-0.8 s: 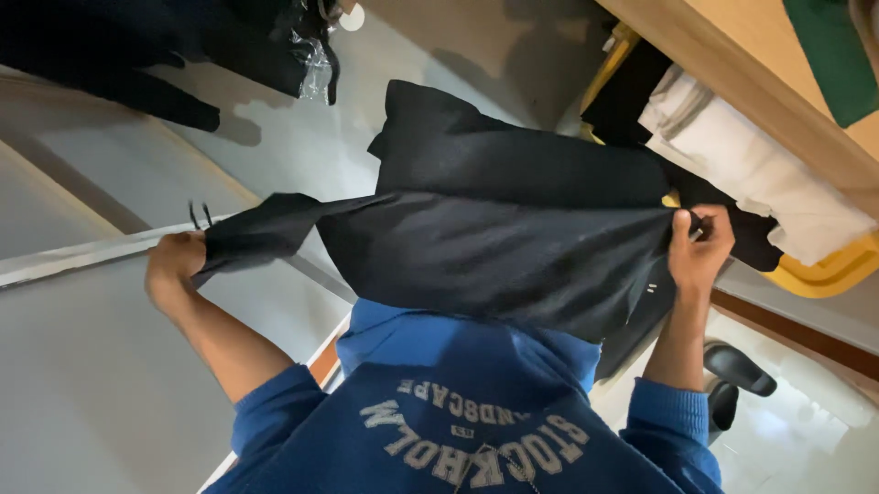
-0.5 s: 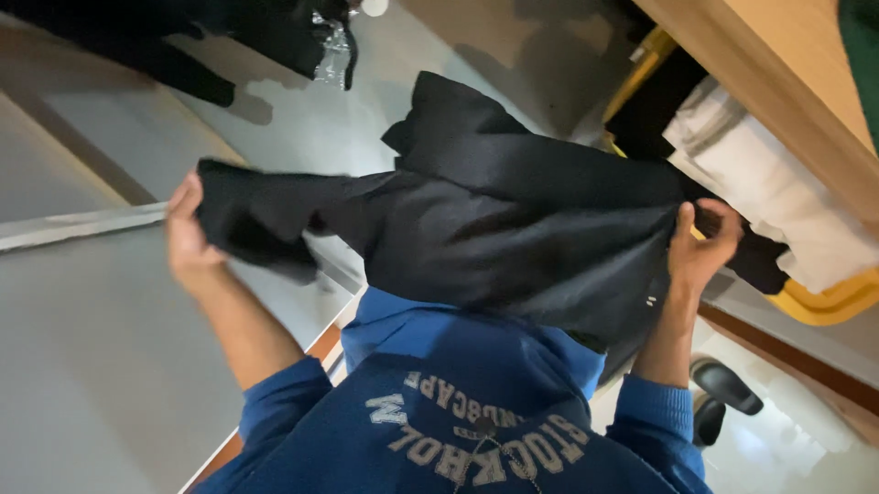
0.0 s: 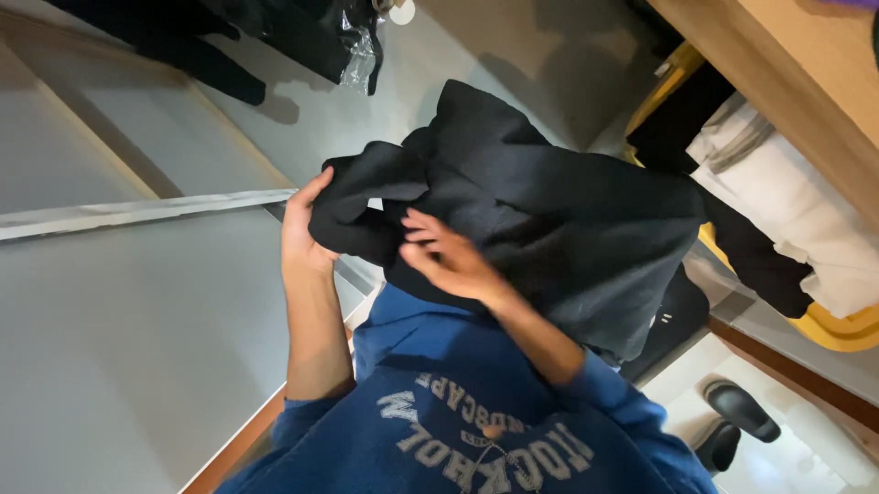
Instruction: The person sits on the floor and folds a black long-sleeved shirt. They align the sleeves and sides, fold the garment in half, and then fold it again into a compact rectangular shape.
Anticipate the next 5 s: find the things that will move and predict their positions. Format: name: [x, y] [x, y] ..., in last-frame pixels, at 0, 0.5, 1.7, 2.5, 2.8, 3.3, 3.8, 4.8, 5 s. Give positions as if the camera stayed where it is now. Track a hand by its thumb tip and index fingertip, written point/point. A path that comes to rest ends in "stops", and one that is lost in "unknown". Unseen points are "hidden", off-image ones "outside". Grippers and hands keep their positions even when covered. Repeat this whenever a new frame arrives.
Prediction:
black long-sleeved shirt: [529, 220] [524, 226] [532, 233] [534, 238] [535, 237] [543, 237] [540, 235] [525, 263] [525, 263]
left hand: [328, 169]/[343, 168] [297, 183]/[309, 175] [408, 191]/[421, 174] [395, 179]/[406, 178] [397, 168]/[398, 180] [386, 176]/[396, 179] [390, 198]/[408, 202] [363, 220]/[349, 203] [395, 148]/[400, 131]
right hand: [411, 247]/[409, 216] [395, 235]/[398, 221] [468, 284]/[475, 256] [526, 284]/[551, 246] [669, 246]/[684, 229] [702, 269]/[700, 267] [688, 310]/[688, 318] [670, 348]/[669, 341] [719, 260]/[718, 249]

